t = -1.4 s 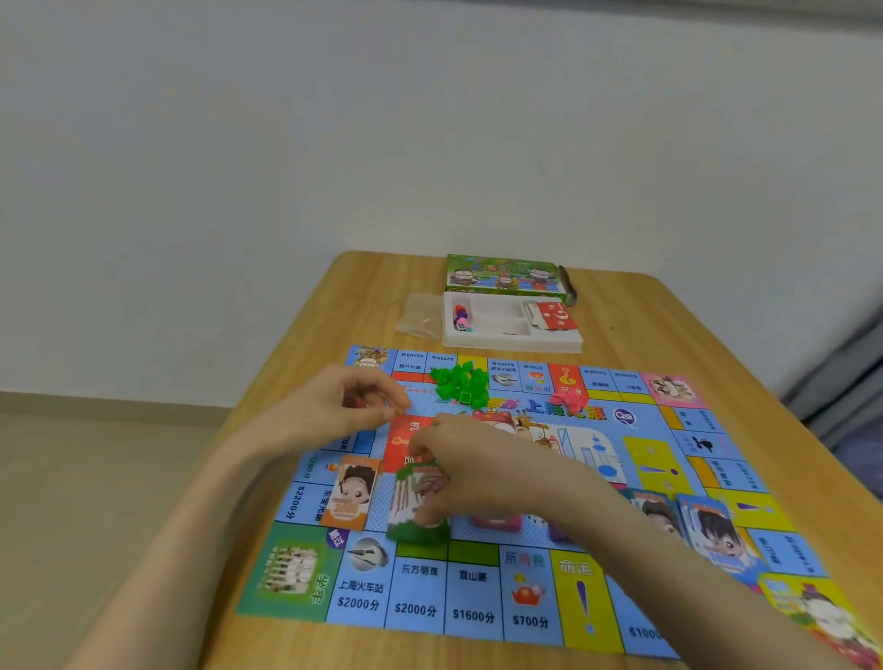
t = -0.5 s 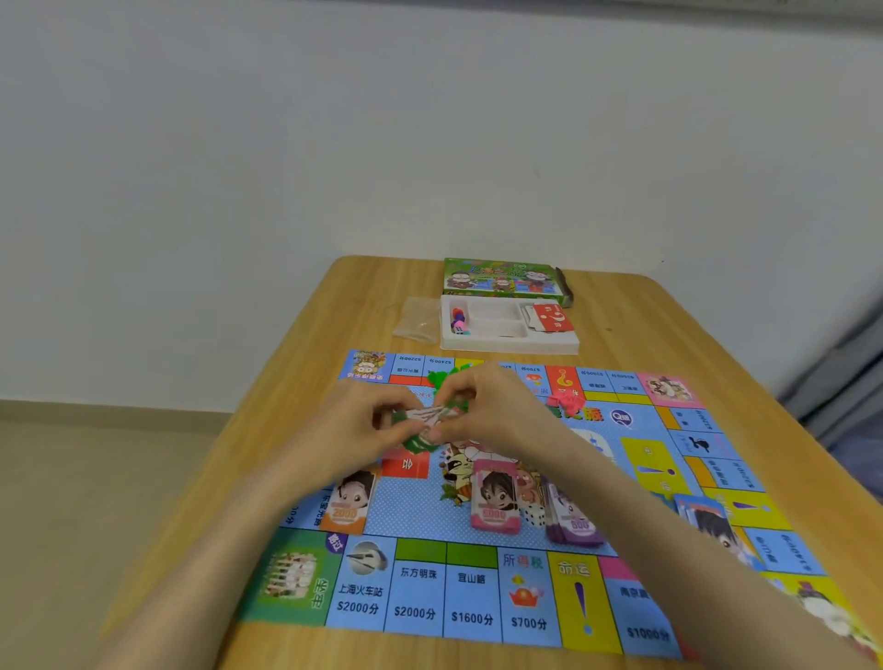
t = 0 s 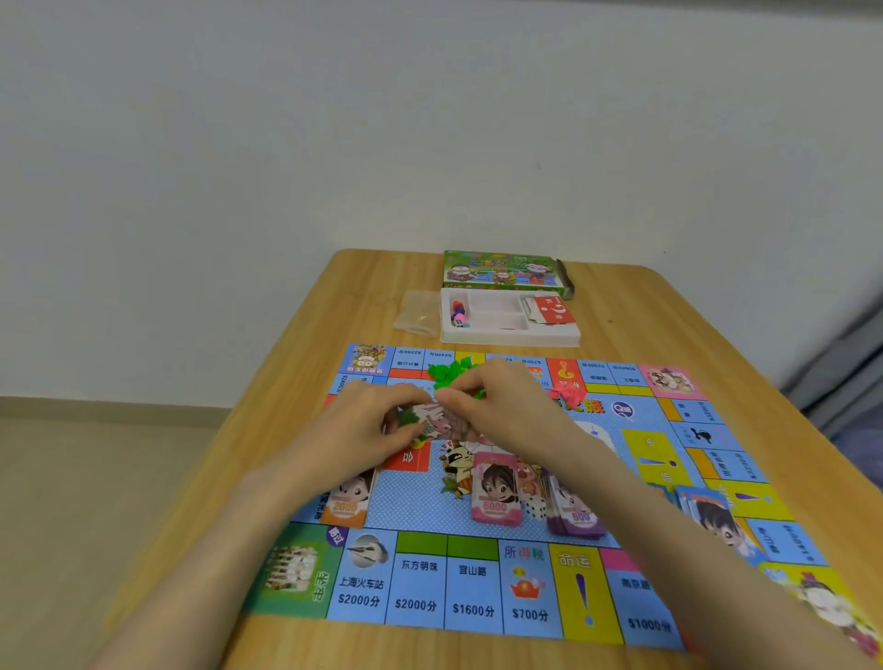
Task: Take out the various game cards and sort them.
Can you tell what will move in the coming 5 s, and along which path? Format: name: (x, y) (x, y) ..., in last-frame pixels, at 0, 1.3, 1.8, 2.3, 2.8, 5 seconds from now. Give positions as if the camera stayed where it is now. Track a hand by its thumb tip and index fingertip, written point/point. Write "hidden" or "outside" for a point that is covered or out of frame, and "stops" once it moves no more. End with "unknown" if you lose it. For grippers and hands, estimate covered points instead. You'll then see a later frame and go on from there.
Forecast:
green play money stack: (435, 421) (416, 498) stops
left hand: (427, 422)/(442, 395) (367, 339)/(393, 347) (384, 357)/(407, 361) (413, 389)/(435, 398) (484, 470)/(477, 479) (601, 544)/(561, 492)
right hand: (434, 387)/(456, 426) (417, 481)/(421, 457) (480, 487)/(476, 439) (483, 500)/(490, 448) (483, 486)/(497, 476) (562, 504)/(557, 485)

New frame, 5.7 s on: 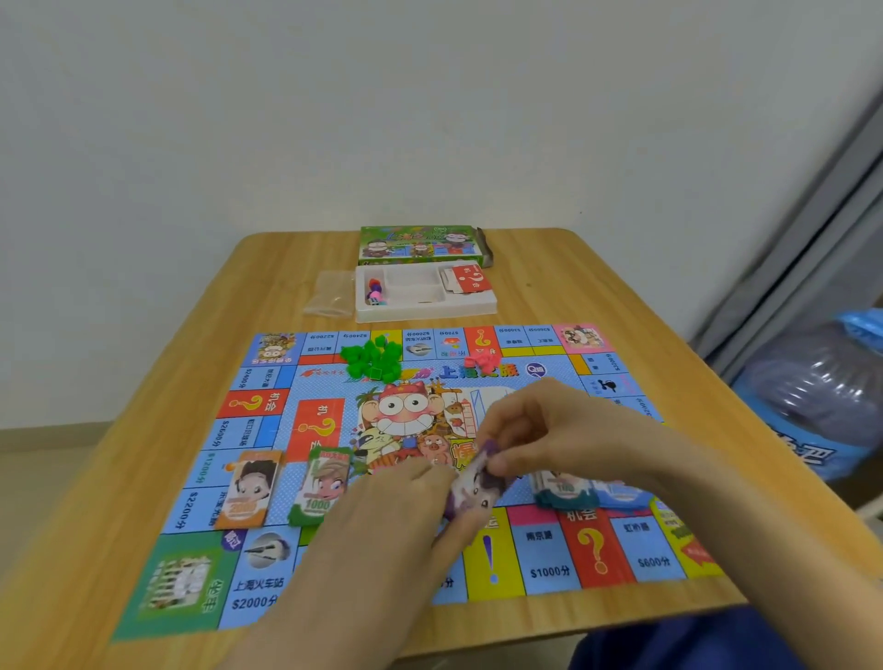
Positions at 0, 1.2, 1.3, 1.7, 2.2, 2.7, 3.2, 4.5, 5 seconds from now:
purple play money stack: (475, 482) (477, 501) stops
teal play money stack: (564, 488) (559, 483) (559, 482) (542, 455) (563, 476) (549, 472) (552, 507) (544, 499) (544, 499)
right hand: (483, 467)/(478, 464) (547, 487)/(548, 447) (543, 483)/(540, 447) (539, 471)/(531, 452) (536, 448)/(534, 465) (546, 467)/(542, 465) (523, 471)/(511, 475) (616, 500)/(625, 476) (617, 482)/(602, 478)

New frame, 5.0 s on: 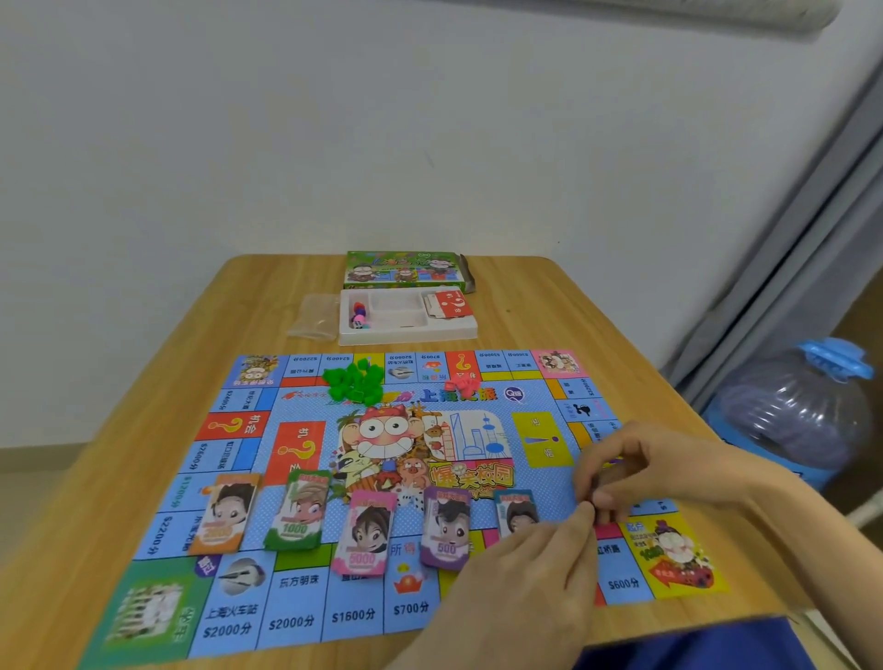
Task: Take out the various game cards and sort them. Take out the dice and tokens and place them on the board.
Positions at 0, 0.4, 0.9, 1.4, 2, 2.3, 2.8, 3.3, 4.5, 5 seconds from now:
green play money stack: (299, 510) (299, 510) (299, 510) (305, 524) (318, 540) stops
blue play money stack: (596, 506) (604, 524) (566, 515) (566, 515) (566, 515) (566, 515) (566, 515) hidden hidden hidden
orange play money stack: (226, 512) (226, 512) (222, 513) (228, 528) (236, 546) stops
left hand: (575, 639)/(583, 568) (400, 438)/(430, 395) (252, 507)/(258, 458) (234, 511)/(235, 488) (285, 381)/(281, 393) (304, 357)/(333, 315) (315, 349)/(351, 315) stops
right hand: (587, 503)/(573, 500) (593, 506)/(587, 508) (430, 447)/(416, 430) (286, 499)/(311, 478) (307, 412)/(315, 415) (430, 317)/(425, 329) (445, 311)/(445, 314) (433, 305)/(448, 299) (438, 298)/(443, 303) (436, 306)/(449, 299)

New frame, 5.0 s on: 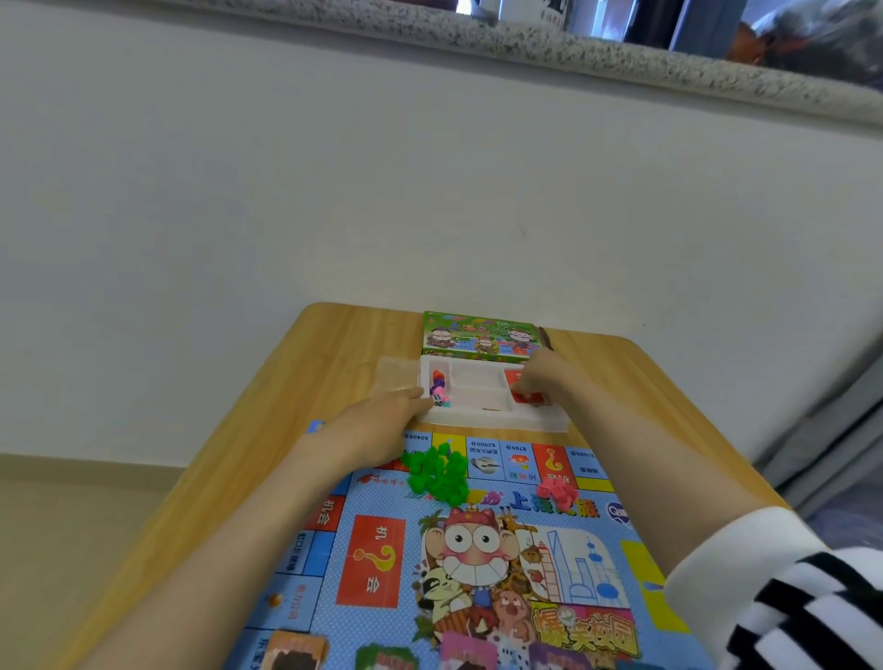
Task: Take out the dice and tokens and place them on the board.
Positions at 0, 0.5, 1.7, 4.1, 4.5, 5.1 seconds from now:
deck of mixed game cards: (523, 385) (521, 378) (418, 353) hidden (380, 516) (364, 480)
red chance card: hidden hidden (534, 389) hidden (416, 493) (446, 479)
left hand: (398, 426)/(436, 390) (395, 427)/(435, 391) (421, 318)/(430, 330) unknown
right hand: (520, 386)/(532, 379) (510, 384)/(534, 375) (526, 366)/(533, 370) unknown

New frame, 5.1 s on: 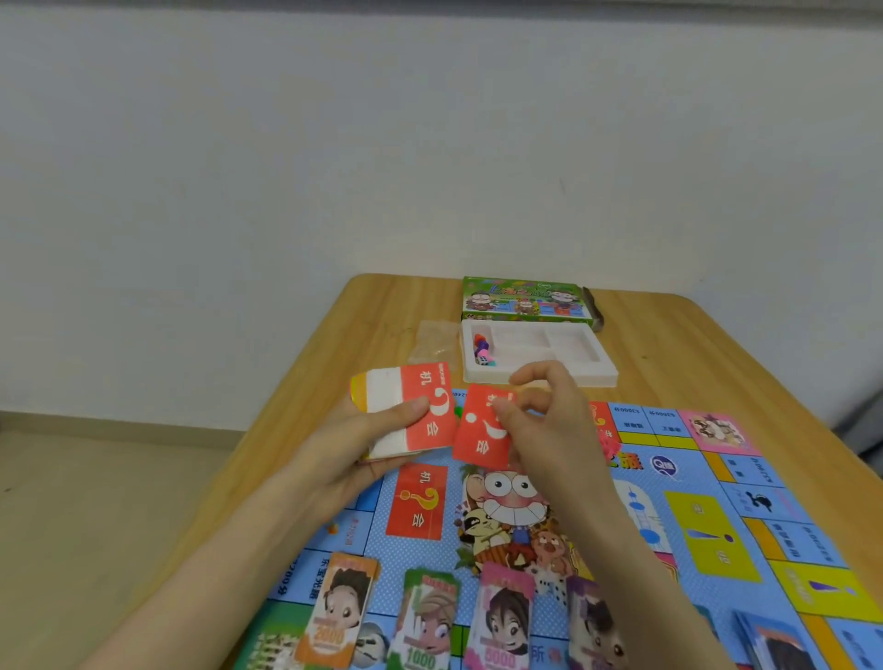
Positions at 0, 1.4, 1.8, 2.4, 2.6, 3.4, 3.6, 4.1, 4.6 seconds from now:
deck of mixed game cards: (400, 410) (404, 419) (374, 397) (389, 408) (392, 410) (452, 414) (471, 382) (496, 401) (512, 430)
red chance card: (484, 426) (421, 501) (421, 501) hidden hidden hidden hidden hidden hidden
red chance card: (429, 405) (443, 416) (464, 412) (417, 502) (419, 502) (451, 527) stops
white property card: hidden hidden (395, 391) (406, 405) (411, 409) (531, 397) (616, 424) (622, 521) (637, 527)
white property card: hidden hidden hidden hidden hidden (487, 414) (512, 379) (537, 395) (575, 421)
left hand: (431, 411)/(427, 383) (461, 419)/(449, 399) (408, 388)/(399, 376) (423, 401)/(417, 387) (426, 403)/(423, 389) (482, 419)/(491, 390) (502, 384)/(507, 368) (526, 401)/(529, 382) (555, 425)/(554, 404)
right hand: (493, 393)/(506, 387) (443, 418)/(457, 419) (464, 412)/(479, 379) (401, 493)/(404, 465) (410, 470)/(412, 468) (513, 383)/(540, 377) (595, 421)/(600, 374) (595, 510)/(601, 471) (554, 412)/(570, 382)

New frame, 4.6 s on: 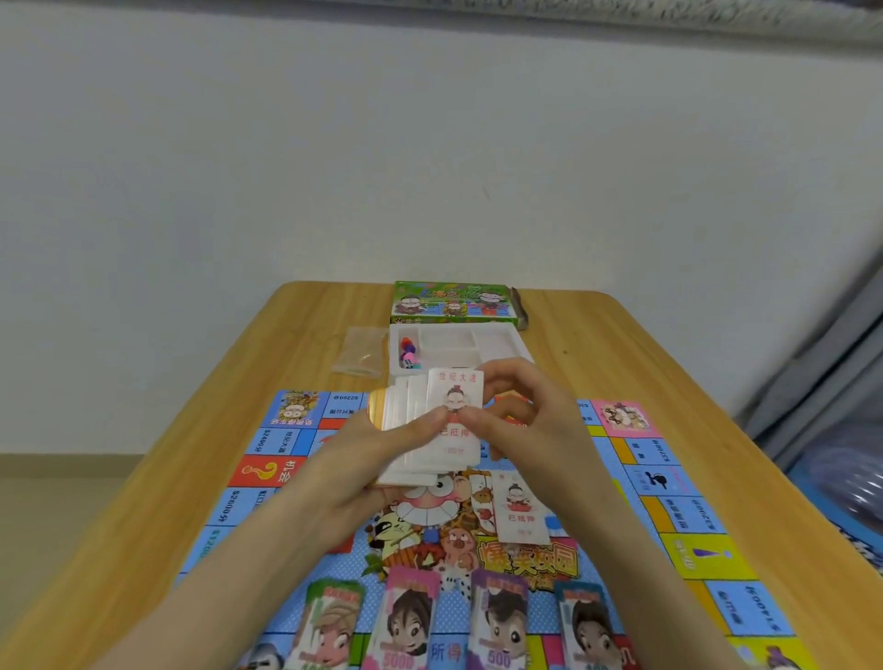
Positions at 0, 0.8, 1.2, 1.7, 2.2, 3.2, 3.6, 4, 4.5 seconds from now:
deck of mixed game cards: (413, 431) (401, 415) (406, 418) (421, 441) (420, 437) (420, 445) (422, 443) (413, 430) (418, 432)
white property card: (454, 417) (522, 473) (525, 509) (523, 508) (523, 508) hidden hidden hidden hidden
white property card: hidden (435, 400) (439, 404) (468, 427) (521, 423) (528, 515) (528, 515) (528, 515) hidden
white property card: hidden hidden hidden hidden (441, 429) (457, 431) (466, 427) (528, 465) (520, 513)
left hand: (450, 422)/(456, 403) (429, 414)/(429, 398) (432, 417)/(433, 403) (458, 441)/(461, 419) (451, 437)/(453, 415) (450, 422)/(462, 421) (459, 450)/(461, 423) (447, 430)/(461, 409) (452, 437)/(462, 410)
right hand: (455, 410)/(468, 380) (517, 444)/(528, 439) (507, 482)/(537, 469) (459, 420)/(476, 387) (524, 393)/(523, 388) (450, 429)/(455, 394) (459, 427)/(476, 383) (519, 451)/(507, 422) (497, 492)/(512, 467)

